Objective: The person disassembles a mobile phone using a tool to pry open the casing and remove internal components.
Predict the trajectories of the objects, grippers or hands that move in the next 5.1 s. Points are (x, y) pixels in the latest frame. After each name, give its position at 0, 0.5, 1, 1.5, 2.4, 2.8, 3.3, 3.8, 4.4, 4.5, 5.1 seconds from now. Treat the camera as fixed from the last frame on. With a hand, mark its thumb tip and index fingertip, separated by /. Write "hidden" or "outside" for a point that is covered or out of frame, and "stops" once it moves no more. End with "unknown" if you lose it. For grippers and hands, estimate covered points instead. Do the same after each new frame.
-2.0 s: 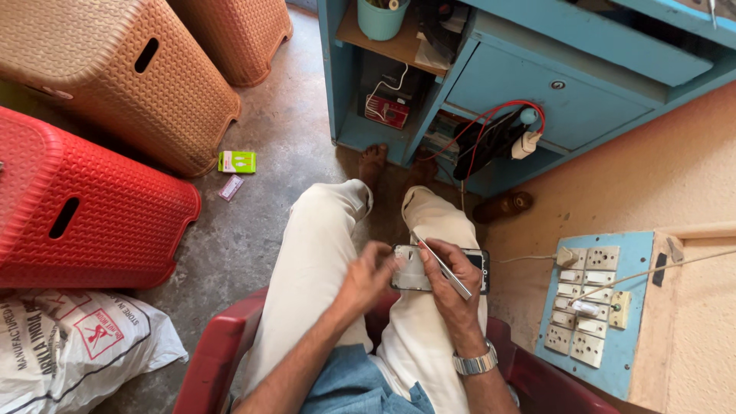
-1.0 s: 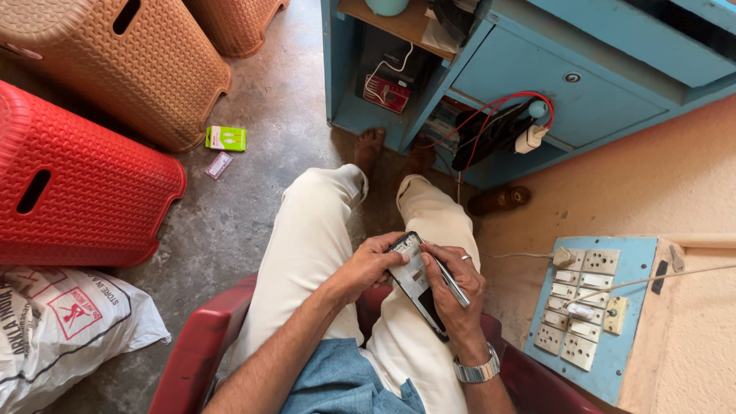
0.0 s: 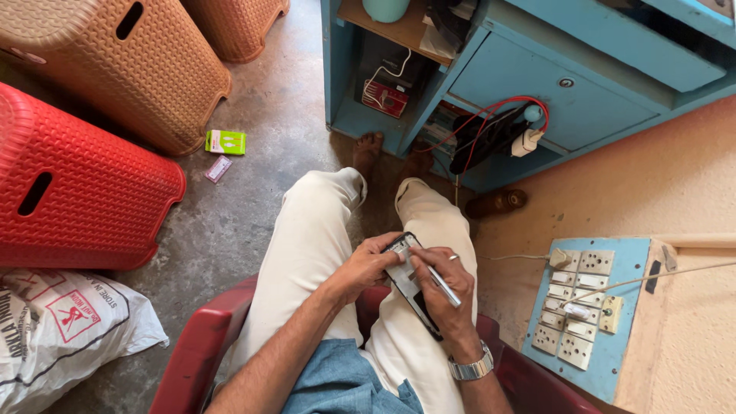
opened mobile phone chassis: (414, 284) (415, 285) (416, 283) (415, 279) (414, 279) (413, 277) (421, 260) (438, 256) (426, 261) (428, 262) (432, 243)
flat metal pry tool: (438, 281) (438, 283) (443, 278) (430, 287) (440, 276) (436, 275) (458, 280) (421, 291) (461, 284) (474, 282) (500, 254)
left hand: (404, 255)/(417, 242) (404, 256)/(417, 239) (406, 267)/(411, 241) (402, 265)/(409, 246) (409, 266)/(411, 244) (407, 266)/(411, 245) (399, 265)/(398, 246) (402, 264)/(404, 256) (399, 264)/(400, 257) (398, 266)/(399, 259) (406, 279)/(409, 250)
right hand: (419, 257)/(418, 246) (418, 258)/(416, 249) (422, 255)/(421, 243) (407, 264)/(408, 253) (423, 251)/(424, 242) (421, 254)/(423, 246) (442, 256)/(446, 248) (401, 270)/(404, 260) (446, 259)/(449, 253) (461, 256)/(465, 253) (479, 234)/(487, 223)

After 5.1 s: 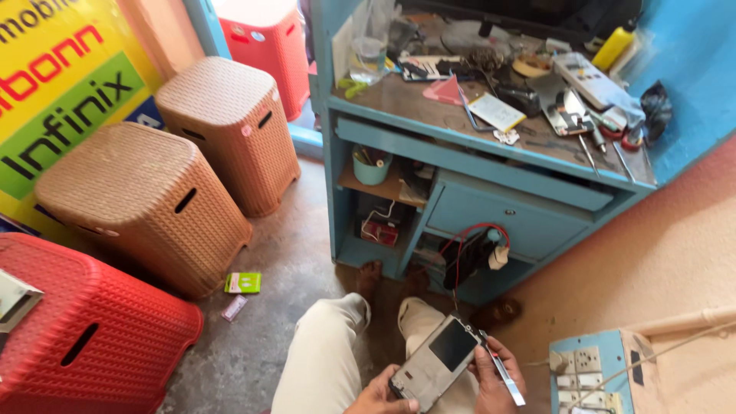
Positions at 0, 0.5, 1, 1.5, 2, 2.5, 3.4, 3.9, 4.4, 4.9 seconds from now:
opened mobile phone chassis: (437, 362) (445, 387) outside stops
flat metal pry tool: (504, 373) (496, 366) (452, 409) (442, 401) (434, 406) (433, 410) (434, 408) (446, 400) (445, 401) (439, 400)
left hand: (416, 400)/(417, 371) (414, 378)/(417, 376) (426, 394)/(428, 382) (422, 384)/(426, 380) stops
right hand: (480, 352)/(486, 342) (466, 360)/(464, 347) (436, 389)/(432, 374) (422, 383)/(424, 366) (413, 384)/(414, 367) (413, 386)/(414, 370) (414, 385)/(415, 369) (424, 384)/(426, 369) (427, 383)/(425, 368) (420, 381)/(421, 367)

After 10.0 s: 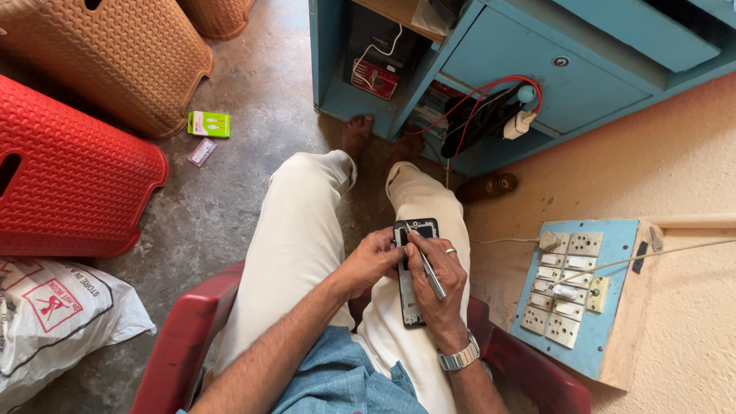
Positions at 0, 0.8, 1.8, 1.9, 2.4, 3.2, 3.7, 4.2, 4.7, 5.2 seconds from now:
opened mobile phone chassis: (420, 273) (419, 271) (424, 279) (425, 278) (428, 271) (400, 269) stops
flat metal pry tool: (427, 267) (474, 263) (474, 271) (478, 271) (490, 269) (460, 272) (459, 271) (458, 272) (455, 274) (495, 271)
left hand: (409, 246)/(415, 244) (409, 247)/(415, 232) (417, 223)/(407, 227) (416, 223)/(405, 225) (419, 267)/(417, 243) (395, 260)/(405, 241) (395, 260)/(407, 242) (394, 262)/(406, 242) (393, 262)/(405, 242) (392, 258)/(401, 237)
right hand: (410, 249)/(412, 232) (458, 238)/(464, 223) (455, 240)/(466, 227) (460, 241)/(467, 229) (475, 238)/(475, 229) (442, 247)/(446, 237) (440, 246)/(446, 235) (440, 248)/(445, 237) (434, 251)/(436, 239) (470, 248)/(476, 234)

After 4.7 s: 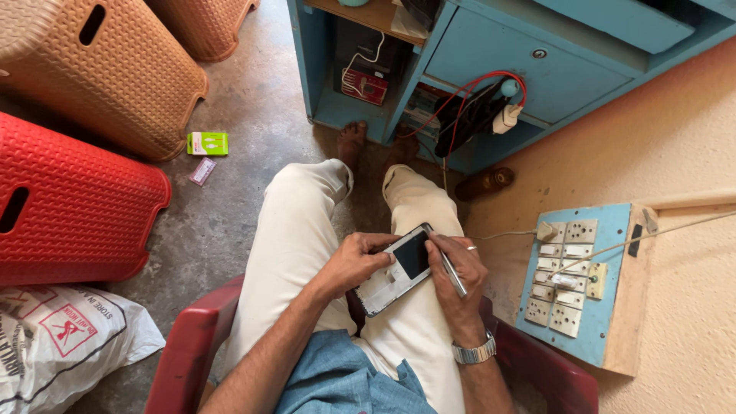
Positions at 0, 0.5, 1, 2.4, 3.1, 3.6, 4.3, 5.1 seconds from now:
opened mobile phone chassis: (394, 269) (398, 267) (344, 226) (344, 237) (335, 235) stops
flat metal pry tool: (447, 267) (488, 261) (702, 80) outside outside outside outside hidden
left hand: (389, 260)/(400, 239) (387, 256)/(395, 234) (333, 238)/(345, 205) (316, 214)/(367, 209) (311, 213)/(341, 207) (317, 218)/(345, 208) stops
right hand: (427, 246)/(428, 234) (463, 240)/(468, 226) (655, 107)/(636, 99) (462, 209)/(459, 195) outside outside outside outside

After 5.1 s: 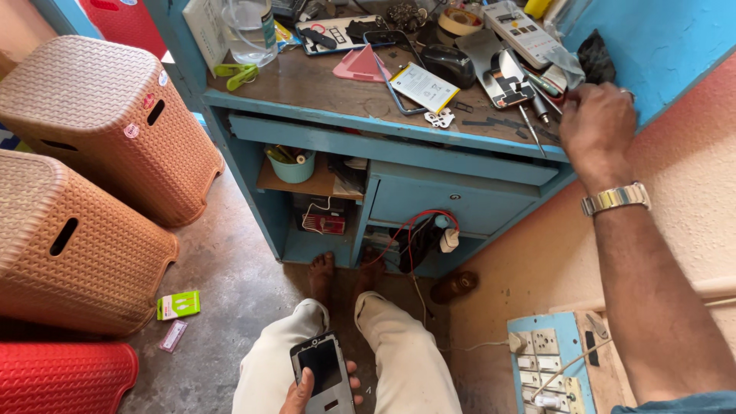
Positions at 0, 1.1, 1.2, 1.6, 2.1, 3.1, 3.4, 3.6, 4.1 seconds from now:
opened mobile phone chassis: (322, 381) (320, 375) (321, 374) (346, 355) (355, 342) (354, 343) (355, 345) (357, 343) (363, 358)
flat metal pry tool: hidden (517, 60) (517, 60) (515, 62) (497, 48) stops
small blue-handled cleaning brush: hidden hidden hidden hidden hidden hidden (528, 48) (594, 22) (413, 289)
left hand: (305, 366)/(330, 348) (302, 364)/(326, 345) (303, 364)/(328, 345) (326, 341)/(352, 325) (339, 316)/(372, 326) (341, 317)/(370, 324) (345, 317)/(370, 320) (352, 323)/(369, 318) (351, 343)/(368, 329)
right hand: (564, 102)/(569, 100) (525, 88)/(527, 71) (521, 89)/(529, 77) (527, 88)/(531, 74) (526, 76)/(523, 63) (508, 90)/(537, 77) (548, 52)/(558, 53) (614, 23)/(623, 24) (413, 334)/(400, 343)

